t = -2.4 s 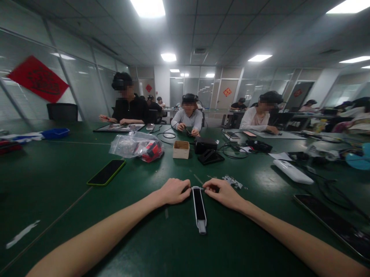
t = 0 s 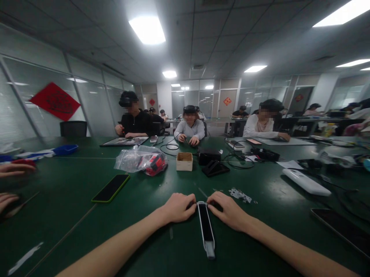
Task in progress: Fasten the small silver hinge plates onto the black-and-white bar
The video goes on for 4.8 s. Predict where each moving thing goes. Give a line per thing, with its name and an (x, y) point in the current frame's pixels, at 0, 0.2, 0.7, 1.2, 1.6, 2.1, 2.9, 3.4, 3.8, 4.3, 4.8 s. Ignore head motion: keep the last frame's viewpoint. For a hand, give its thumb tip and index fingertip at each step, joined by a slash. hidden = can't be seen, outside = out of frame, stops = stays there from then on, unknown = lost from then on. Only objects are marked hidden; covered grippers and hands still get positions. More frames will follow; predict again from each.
right hand: (210, 206)/(207, 206) (209, 205)/(207, 206) (211, 201)/(208, 201) (261, 196)/(258, 196) (261, 203)/(261, 202) (257, 200)/(259, 200) (211, 195)/(206, 194) (200, 198)/(198, 197) (206, 197)/(205, 195) (212, 205)/(211, 207) (211, 205)/(211, 207)

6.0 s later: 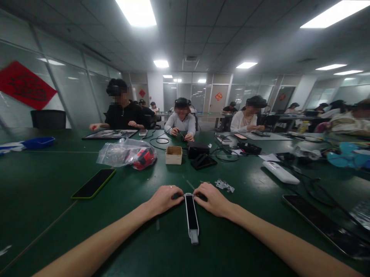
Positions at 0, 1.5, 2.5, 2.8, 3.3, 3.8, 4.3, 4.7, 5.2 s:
right hand: (194, 197)/(193, 195) (228, 177)/(223, 177) (230, 178)/(229, 180) (227, 180)/(224, 180) (215, 181)/(214, 182) (199, 194)/(198, 195) (197, 194)/(196, 195) stops

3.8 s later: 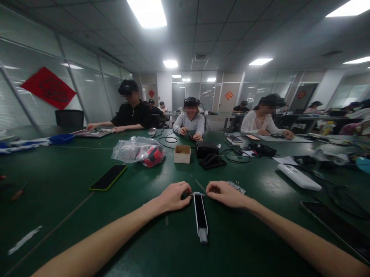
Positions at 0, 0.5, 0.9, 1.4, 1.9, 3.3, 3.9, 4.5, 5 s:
right hand: (208, 194)/(207, 195) (206, 194)/(205, 195) (207, 194)/(205, 194) (205, 196)/(203, 194) (203, 197)/(201, 194) (235, 181)/(230, 181) (238, 180)/(234, 182) (238, 181)/(238, 183) (235, 175)/(237, 178)

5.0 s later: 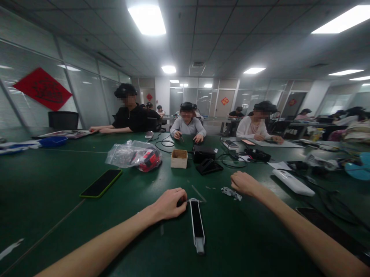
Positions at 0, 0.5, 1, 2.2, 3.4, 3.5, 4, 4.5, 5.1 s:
small silver hinge plate: hidden hidden hidden (239, 197) (239, 197) (239, 197) (239, 197) (238, 195) (251, 192)
left hand: (186, 204)/(187, 203) (195, 198)/(193, 190) (193, 199)/(193, 196) (187, 204)/(186, 202) stops
right hand: (232, 181)/(234, 184) (196, 192)/(195, 197) (194, 194)/(193, 199) (204, 202)/(203, 204) (204, 203)/(202, 204) (205, 200)/(203, 200) (238, 188)/(235, 188) (238, 195)/(240, 196) (250, 193)/(251, 193)

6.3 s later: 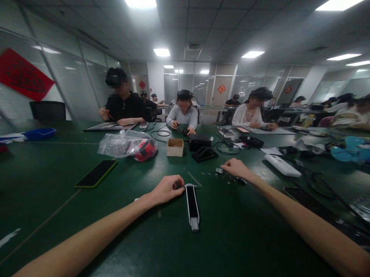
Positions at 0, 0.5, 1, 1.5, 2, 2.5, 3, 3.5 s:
right hand: (222, 166)/(226, 173) (225, 177)/(223, 178) (220, 178)/(220, 179) (200, 186)/(196, 185) (199, 188)/(196, 186) (197, 189)/(195, 186) stops

